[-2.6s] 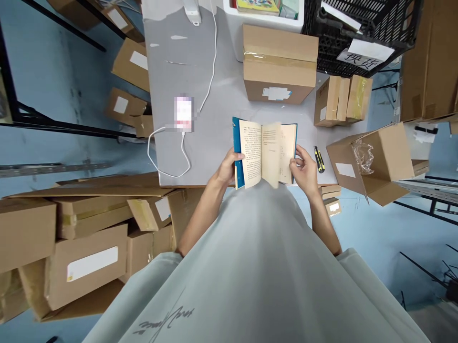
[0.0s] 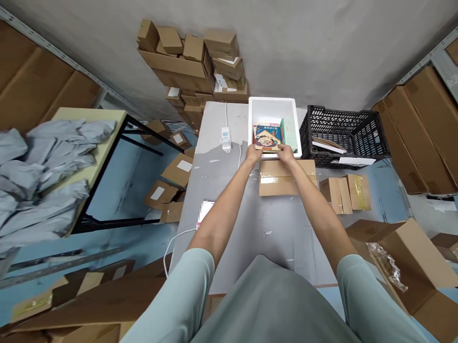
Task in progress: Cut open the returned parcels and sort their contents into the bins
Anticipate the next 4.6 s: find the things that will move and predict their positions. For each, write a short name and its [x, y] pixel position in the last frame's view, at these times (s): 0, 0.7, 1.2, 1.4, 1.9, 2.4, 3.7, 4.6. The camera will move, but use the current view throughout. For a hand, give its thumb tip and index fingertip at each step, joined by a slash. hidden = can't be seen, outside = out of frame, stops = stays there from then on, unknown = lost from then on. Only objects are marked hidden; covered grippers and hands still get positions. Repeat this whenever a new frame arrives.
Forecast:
long taped cardboard parcel: [288, 177] [288, 177] [290, 178] [288, 177] [282, 225] [284, 238] stops
open cardboard box with plastic wrap: [401, 272] [401, 272] [401, 272] [401, 272] [401, 272] [401, 272] [385, 248] [456, 324]
left hand: [266, 151]/[264, 145] [270, 194]/[263, 186] [276, 196]/[265, 186] unknown

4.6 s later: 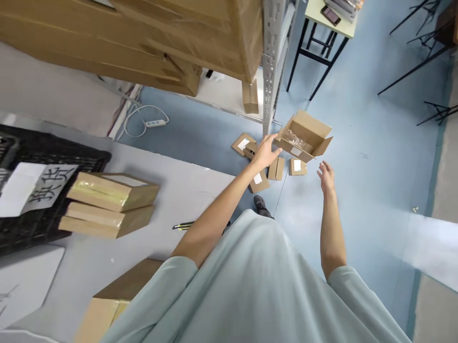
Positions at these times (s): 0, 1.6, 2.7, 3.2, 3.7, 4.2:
long taped cardboard parcel: [118, 300] [125, 313] [105, 223] [104, 300] [135, 327] [134, 310]
open cardboard box with plastic wrap: [303, 136] [289, 141] stops
left hand: [278, 150]/[278, 136] outside [95, 273]/[83, 268] outside/[92, 342] outside outside
right hand: [319, 162]/[319, 161] [119, 318]/[134, 282] [100, 221]/[119, 200] [104, 310]/[107, 271] outside/[142, 303] [111, 325]/[133, 289]

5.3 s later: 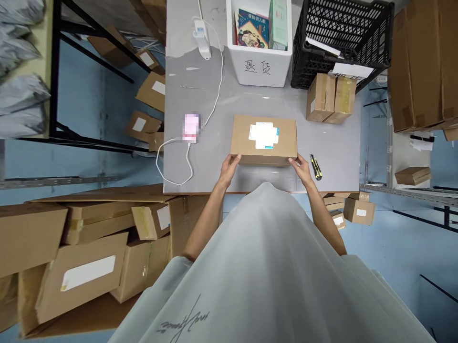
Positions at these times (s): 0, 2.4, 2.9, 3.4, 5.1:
long taped cardboard parcel: [264, 140] [267, 160] [266, 157] [266, 157] [272, 158]
left hand: [240, 154]/[240, 154] [238, 163]/[240, 163] [236, 166]/[238, 163] [241, 155]/[237, 151] [254, 149]/[244, 146]
right hand: [289, 158]/[288, 151] [297, 162]/[290, 164] [295, 176]/[291, 169] [297, 155]/[294, 153] unknown

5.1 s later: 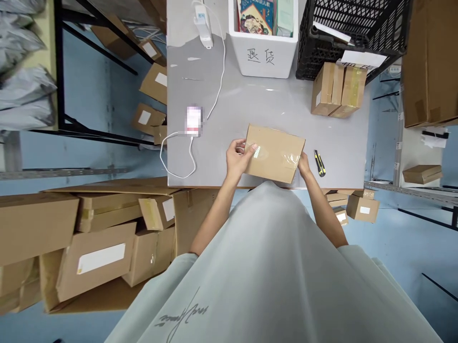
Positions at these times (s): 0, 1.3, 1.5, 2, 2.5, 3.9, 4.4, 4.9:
long taped cardboard parcel: [274, 153] [273, 154] [271, 152] [272, 152] [272, 150] [247, 143] [253, 146] [266, 147]
left hand: [256, 144]/[246, 141] [255, 152]/[256, 148] [255, 155]/[255, 149] [259, 159]/[255, 153] [245, 163]/[254, 161] [213, 145]/[208, 136] [226, 146]/[223, 142] [241, 142]/[239, 150]

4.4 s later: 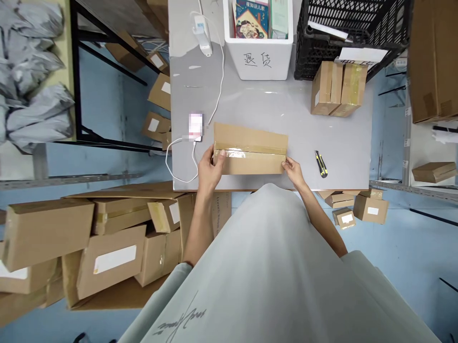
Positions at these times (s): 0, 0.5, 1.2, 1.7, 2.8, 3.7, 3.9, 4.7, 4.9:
long taped cardboard parcel: [250, 150] [264, 149] [265, 149] [264, 148] [266, 147] [260, 156] [258, 156] [259, 151] [258, 151]
yellow and black utility knife: [321, 164] [321, 164] [316, 160] [303, 155] [302, 164] [288, 162] [283, 140] [301, 159] [296, 164]
left hand: [223, 151]/[221, 146] [239, 146]/[238, 153] [282, 171]/[280, 134] [275, 173]/[278, 134] [277, 173]/[278, 132] [248, 153]/[241, 146] [253, 170]/[242, 174] [274, 173]/[267, 146] [264, 179]/[268, 138]
right hand: [279, 160]/[276, 156] [293, 158]/[291, 153] [315, 168]/[316, 164] [298, 163]/[301, 158] [300, 174]/[299, 169] [280, 161]/[282, 166] [273, 142]/[276, 145] [294, 162]/[297, 160] [290, 169]/[292, 164]

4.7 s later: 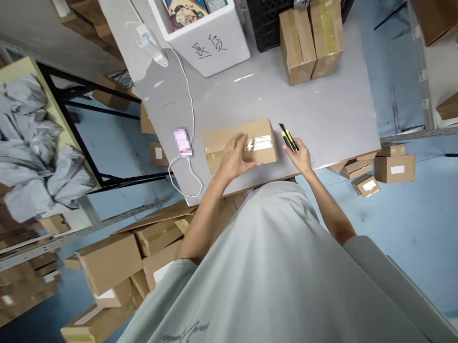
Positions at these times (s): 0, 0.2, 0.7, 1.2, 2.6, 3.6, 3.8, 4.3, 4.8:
yellow and black utility knife: [289, 139] [285, 146] [280, 143] [281, 144] [296, 165] [272, 144] [229, 153] [221, 155] [218, 155]
left hand: [263, 164]/[249, 137] [258, 171]/[249, 128] [258, 172]/[250, 128] [257, 172]/[249, 129] [259, 173]/[252, 131] [219, 168]/[217, 163] stops
right hand: [283, 144]/[287, 142] [282, 153]/[284, 147] [280, 151]/[281, 142] [280, 152]/[281, 142] [297, 172]/[294, 163] [263, 151]/[273, 146] [234, 157]/[235, 147] [228, 153]/[224, 150] [225, 155]/[222, 151]

